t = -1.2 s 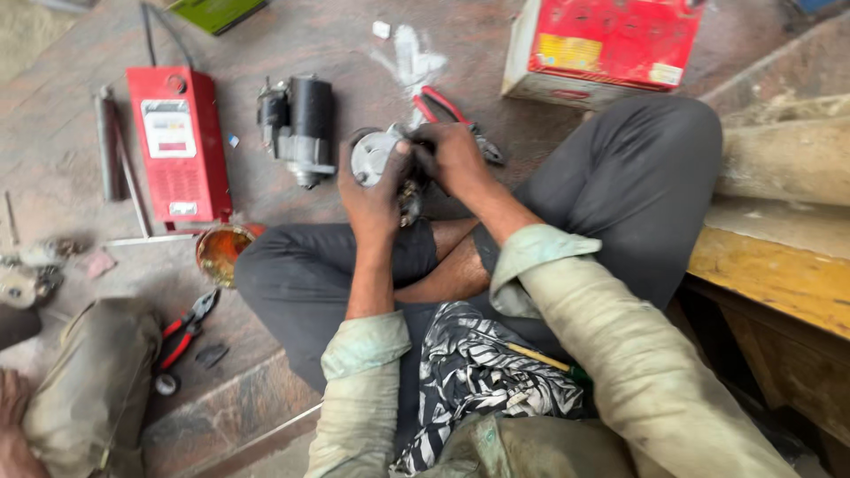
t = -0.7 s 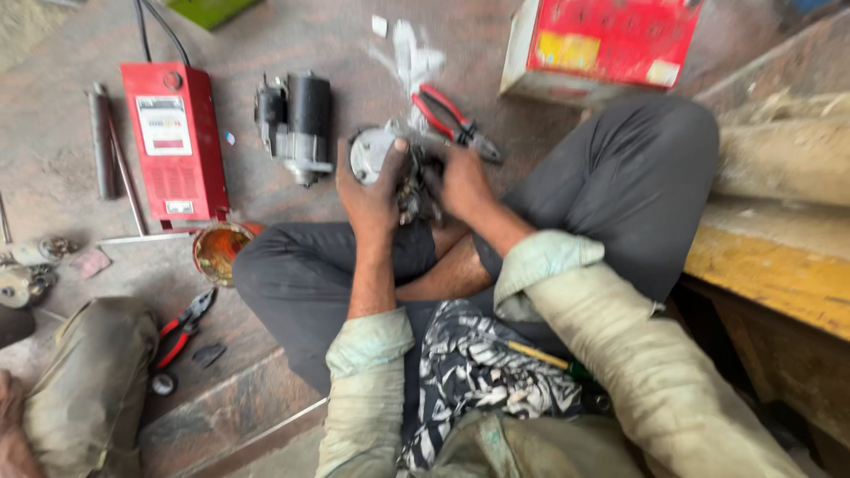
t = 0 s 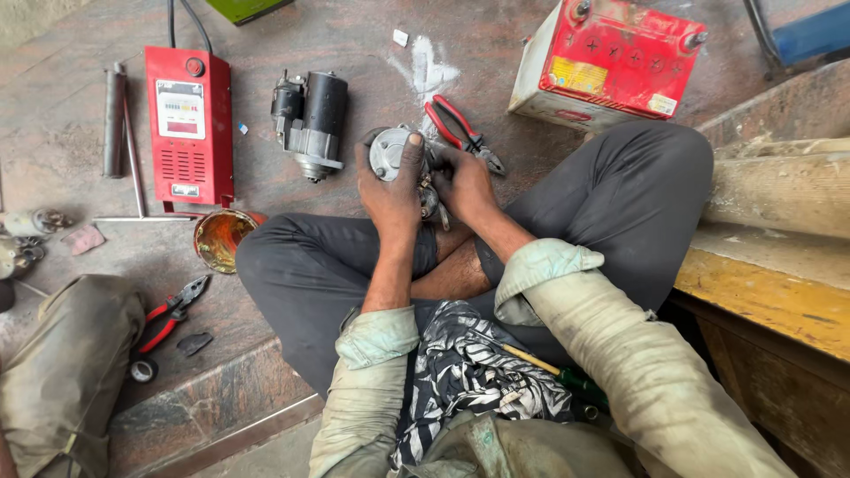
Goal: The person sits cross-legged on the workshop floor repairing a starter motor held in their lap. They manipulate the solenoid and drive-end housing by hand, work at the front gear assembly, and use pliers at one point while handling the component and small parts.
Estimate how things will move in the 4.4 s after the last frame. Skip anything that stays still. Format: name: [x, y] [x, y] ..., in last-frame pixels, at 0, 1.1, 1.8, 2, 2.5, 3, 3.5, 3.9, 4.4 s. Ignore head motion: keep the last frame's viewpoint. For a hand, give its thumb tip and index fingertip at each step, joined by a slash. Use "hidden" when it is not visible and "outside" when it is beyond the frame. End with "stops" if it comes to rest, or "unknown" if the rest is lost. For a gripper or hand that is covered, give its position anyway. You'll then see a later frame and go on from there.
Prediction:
starter motor with round silver end cap: [405, 167] [398, 167] [401, 163] [402, 165] [404, 155] [410, 153] stops
left hand: [417, 137]/[364, 138] [419, 144]/[386, 127] [423, 128]/[403, 129] [418, 124]/[408, 130] [412, 118]/[406, 122] [402, 110]/[395, 123] stops
right hand: [435, 167]/[434, 154] [433, 131]/[437, 124] [431, 137]/[421, 134] [425, 142]/[426, 131] [437, 153]/[432, 127] [441, 150]/[440, 131] [442, 150]/[425, 125] [443, 145]/[430, 127] [436, 134]/[431, 111]

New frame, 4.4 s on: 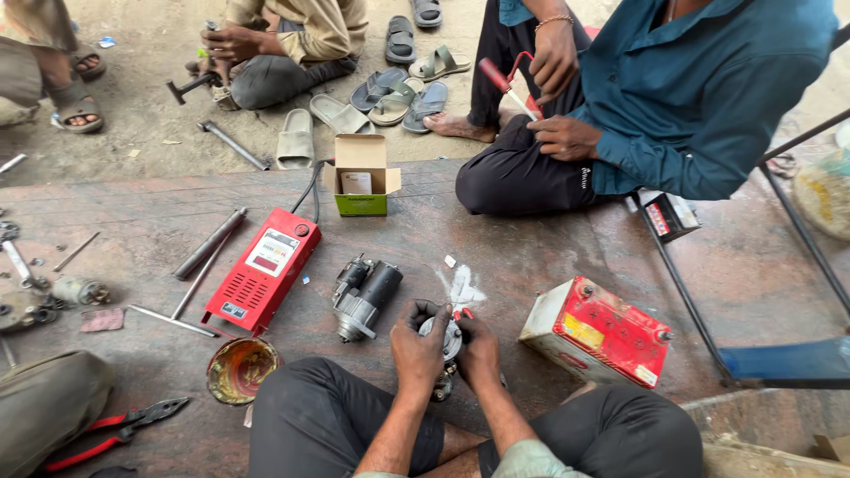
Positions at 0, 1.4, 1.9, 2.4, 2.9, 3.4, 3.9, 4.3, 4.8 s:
starter motor with round silver end cap: [440, 345] [452, 356] [448, 350] [431, 348] [432, 343] [424, 342] [415, 341] [424, 340] [447, 330]
left hand: [447, 309]/[437, 316] [441, 315]/[439, 319] [444, 311]/[439, 314] [426, 305]/[421, 314] [454, 315]/[422, 307] [447, 334]/[428, 320] [425, 324]/[413, 315] [442, 325]/[423, 314] [463, 324]/[433, 304]
right hand: [457, 339]/[458, 320] [455, 342]/[462, 335] [463, 348]/[465, 333] [452, 363]/[460, 345] [450, 347]/[455, 336] [450, 353]/[451, 342] [453, 350]/[455, 336] [455, 340]/[457, 329] [482, 317]/[466, 317]

